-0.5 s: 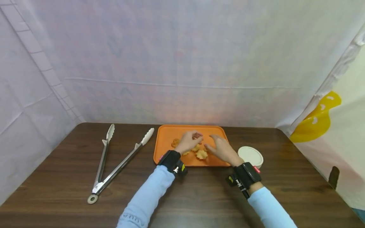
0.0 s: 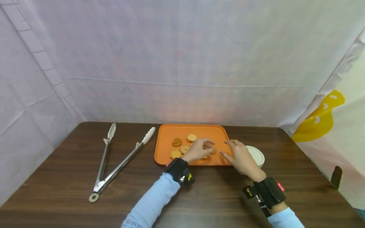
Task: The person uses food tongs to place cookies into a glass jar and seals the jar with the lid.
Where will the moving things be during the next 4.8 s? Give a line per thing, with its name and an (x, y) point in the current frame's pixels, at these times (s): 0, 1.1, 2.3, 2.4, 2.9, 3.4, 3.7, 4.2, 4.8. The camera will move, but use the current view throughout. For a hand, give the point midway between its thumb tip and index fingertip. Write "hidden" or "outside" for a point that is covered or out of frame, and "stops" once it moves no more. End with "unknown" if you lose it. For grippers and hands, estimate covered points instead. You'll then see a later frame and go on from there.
clear glass jar: hidden (247, 162) (223, 172) (219, 173) (200, 172) (194, 173) stops
white round jar lid: (253, 156) (250, 155) (225, 167) (220, 167) (201, 167) (193, 166) stops
left hand: (213, 146) (242, 161) (222, 172) (217, 173) (199, 170) (192, 171) stops
right hand: (220, 147) (247, 155) (220, 166) (215, 167) (196, 166) (189, 167) (187, 165) stops

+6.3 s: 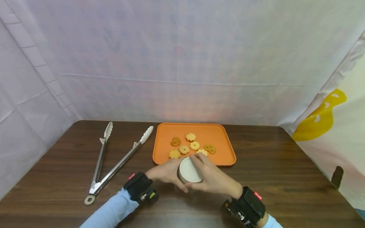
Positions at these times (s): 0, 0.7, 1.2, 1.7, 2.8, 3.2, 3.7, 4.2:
white round jar lid: (191, 170) (192, 169) (191, 169) (191, 170) (207, 167) (225, 181) (229, 182) (232, 180)
right hand: (185, 168) (186, 167) (185, 168) (183, 168) (199, 164) (216, 179) (220, 182) (222, 177)

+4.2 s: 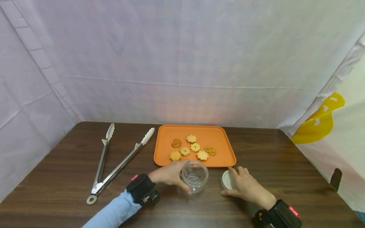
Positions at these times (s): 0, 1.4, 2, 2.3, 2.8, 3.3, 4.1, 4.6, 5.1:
metal tongs with white tips: (112, 163) (112, 163) (113, 162) (117, 157) (120, 145) (139, 147) (137, 153) stops
left hand: (191, 179) (120, 155) (117, 163) (113, 158) (116, 150) (139, 151) (139, 152) (140, 153) (139, 150)
right hand: (223, 178) (191, 175) (191, 175) (191, 175) (192, 175) stops

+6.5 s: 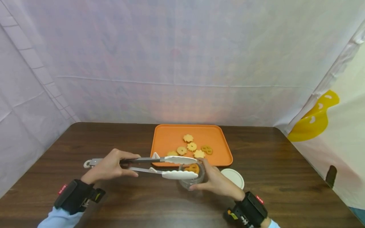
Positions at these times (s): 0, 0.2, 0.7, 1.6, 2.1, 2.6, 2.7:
metal tongs with white tips: (141, 165) (142, 165) (142, 166) (132, 155) (129, 159) (128, 159) hidden
brown pretzel-shaped cookie: (192, 168) (192, 168) (192, 176) stops
left hand: (139, 166) (140, 167) (139, 167) (133, 156) stops

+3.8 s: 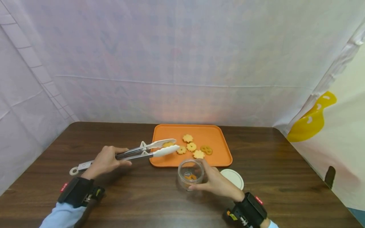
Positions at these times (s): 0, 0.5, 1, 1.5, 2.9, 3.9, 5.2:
metal tongs with white tips: (127, 156) (131, 153) (137, 156) (142, 160) (144, 164) (135, 157) (136, 159)
golden flower-shaped cookie: (168, 145) (175, 143) (182, 149) (188, 157) (188, 172) stops
left hand: (130, 156) (133, 155) (137, 158) (141, 162) (143, 165) (138, 157) (138, 159)

